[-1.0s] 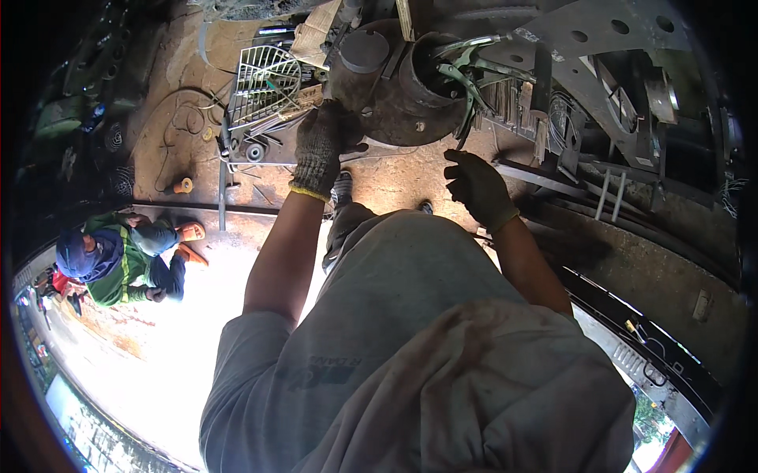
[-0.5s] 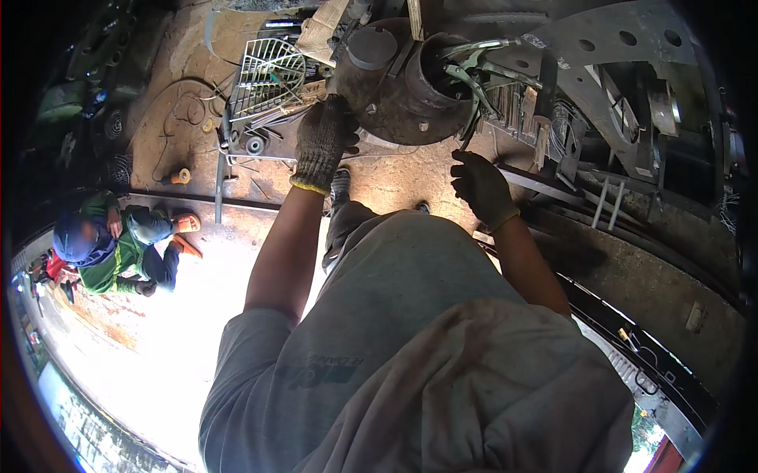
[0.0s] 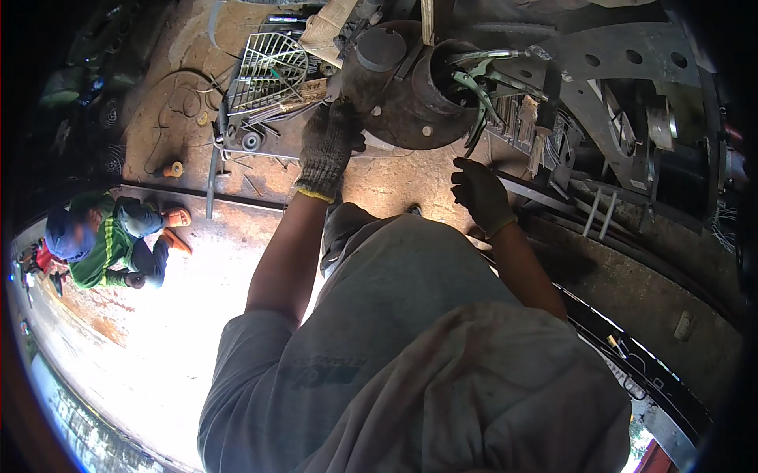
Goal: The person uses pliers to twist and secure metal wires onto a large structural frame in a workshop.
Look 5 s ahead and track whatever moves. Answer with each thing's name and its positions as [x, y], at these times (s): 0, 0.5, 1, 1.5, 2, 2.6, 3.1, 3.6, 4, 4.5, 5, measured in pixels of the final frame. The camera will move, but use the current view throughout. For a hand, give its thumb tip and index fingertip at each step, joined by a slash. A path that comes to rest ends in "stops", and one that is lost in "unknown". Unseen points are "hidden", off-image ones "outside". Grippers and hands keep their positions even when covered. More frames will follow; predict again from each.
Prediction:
left hand: [340, 101]/[352, 109] [334, 110]/[346, 114] [341, 99]/[352, 109] [338, 97]/[344, 105] [321, 79]/[339, 81] [315, 70]/[309, 68] [324, 74]/[307, 63] [313, 69]/[304, 55] [314, 28]/[321, 32] [325, 17]/[334, 19] [341, 47]/[332, 25]
right hand: [467, 164]/[456, 163] [466, 163]/[456, 163] [464, 162]/[453, 163] [470, 153]/[458, 155] [485, 85]/[460, 73] [482, 91]/[464, 82] [461, 88]/[443, 81] [465, 97]/[449, 90] [471, 107]/[457, 100] [476, 112]/[464, 105] [479, 113]/[468, 106]

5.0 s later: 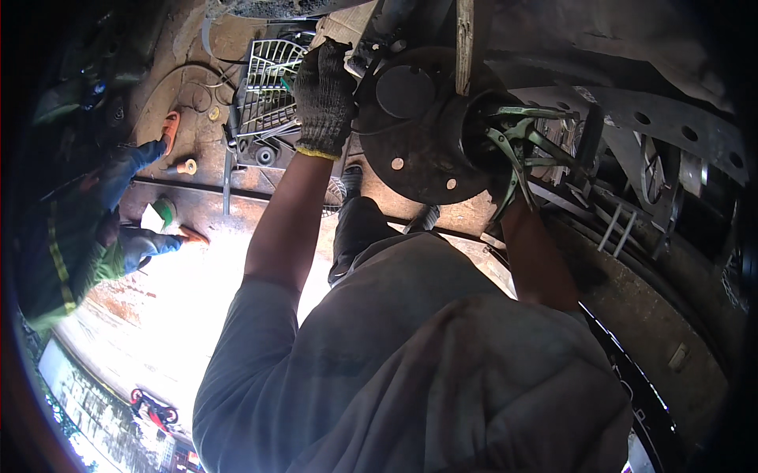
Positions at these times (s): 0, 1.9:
right hand: [507, 136]/[496, 127] [401, 202]/[401, 186]

